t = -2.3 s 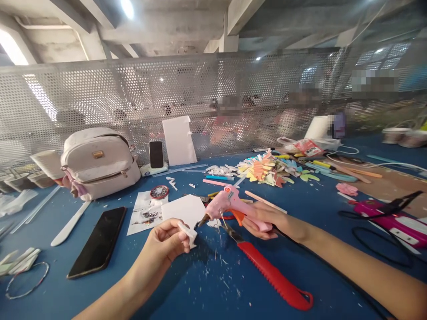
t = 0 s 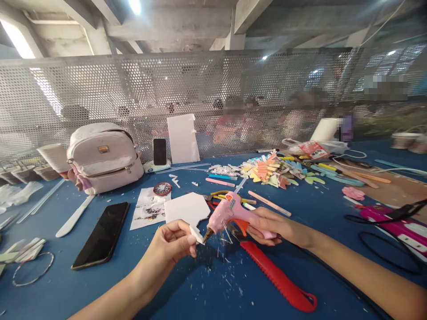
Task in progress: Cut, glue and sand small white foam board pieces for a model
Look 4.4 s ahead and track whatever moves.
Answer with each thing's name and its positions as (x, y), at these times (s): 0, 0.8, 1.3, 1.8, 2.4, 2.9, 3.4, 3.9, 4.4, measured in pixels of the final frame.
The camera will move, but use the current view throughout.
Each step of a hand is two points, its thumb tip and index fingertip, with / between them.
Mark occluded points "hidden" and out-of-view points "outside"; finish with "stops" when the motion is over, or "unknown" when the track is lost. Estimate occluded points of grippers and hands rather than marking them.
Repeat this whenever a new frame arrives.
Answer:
larger white foam cutout: (197, 235) (203, 245) (206, 249) (207, 250) (205, 248) (202, 242) stops
left hand: (199, 235)/(194, 241) (206, 245)/(198, 248) (207, 248)/(199, 251) (208, 250)/(200, 252) (206, 248)/(199, 248) (202, 242)/(195, 244) (204, 244)/(198, 246) stops

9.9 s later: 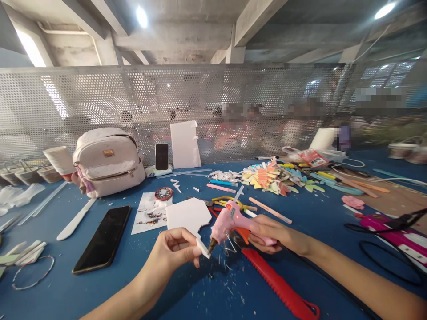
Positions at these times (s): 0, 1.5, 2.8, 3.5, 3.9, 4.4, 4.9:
pink hot glue gun: (235, 219) (233, 218) (253, 185) (258, 183) (246, 195) (242, 198) (242, 199)
small white foam piece: hidden hidden (219, 228) (219, 218) (209, 207) (213, 212) (211, 211)
left hand: (205, 247)/(200, 250) (207, 252)/(201, 252) (203, 233)/(199, 231) (220, 220)/(215, 217) (210, 209)/(209, 209) stops
right hand: (249, 226)/(269, 244) (247, 224)/(266, 244) (260, 190)/(267, 208) (259, 191)/(252, 198) (255, 199)/(258, 218) (248, 206)/(246, 218) (249, 204)/(253, 222)

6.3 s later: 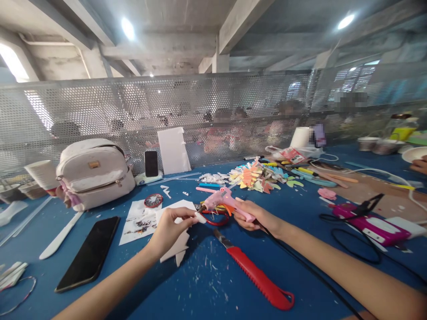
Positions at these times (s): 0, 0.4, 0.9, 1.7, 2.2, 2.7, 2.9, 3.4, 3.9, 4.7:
right hand: (231, 208)/(225, 212) (233, 204)/(235, 218) (233, 200)/(242, 220) (233, 200)/(247, 220) (234, 200)/(246, 219) (234, 201)/(241, 219) (234, 201)/(237, 216) (234, 203)/(231, 212) (234, 203)/(230, 212) (232, 199)/(243, 219)

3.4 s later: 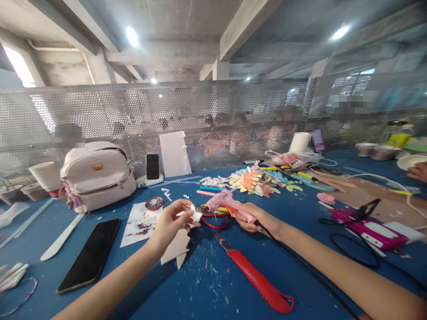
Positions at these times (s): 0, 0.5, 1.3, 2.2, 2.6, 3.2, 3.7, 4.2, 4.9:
right hand: (234, 206)/(231, 215) (234, 206)/(230, 215) (233, 202)/(243, 222) (233, 202)/(243, 223) (233, 204)/(241, 223) (233, 204)/(239, 221) (233, 204)/(242, 222) (232, 205)/(237, 220) (233, 208)/(233, 219)

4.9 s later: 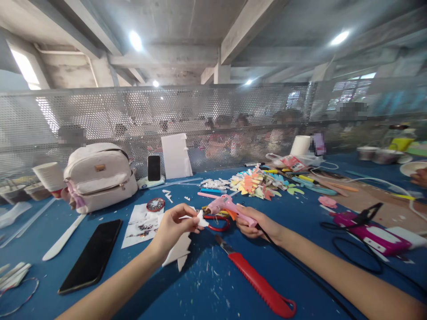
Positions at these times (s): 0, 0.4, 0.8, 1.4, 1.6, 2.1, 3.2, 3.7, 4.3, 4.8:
small white foam piece: (202, 220) (201, 219) (201, 218) (200, 217) (201, 218) (201, 218) (197, 213) stops
right hand: (234, 210)/(233, 221) (234, 209)/(235, 222) (233, 208)/(239, 225) (233, 207)/(241, 225) (233, 208)/(239, 225) (233, 209)/(236, 224) (234, 208)/(238, 224) (234, 208)/(239, 224) (234, 205)/(246, 226) (235, 205)/(247, 225)

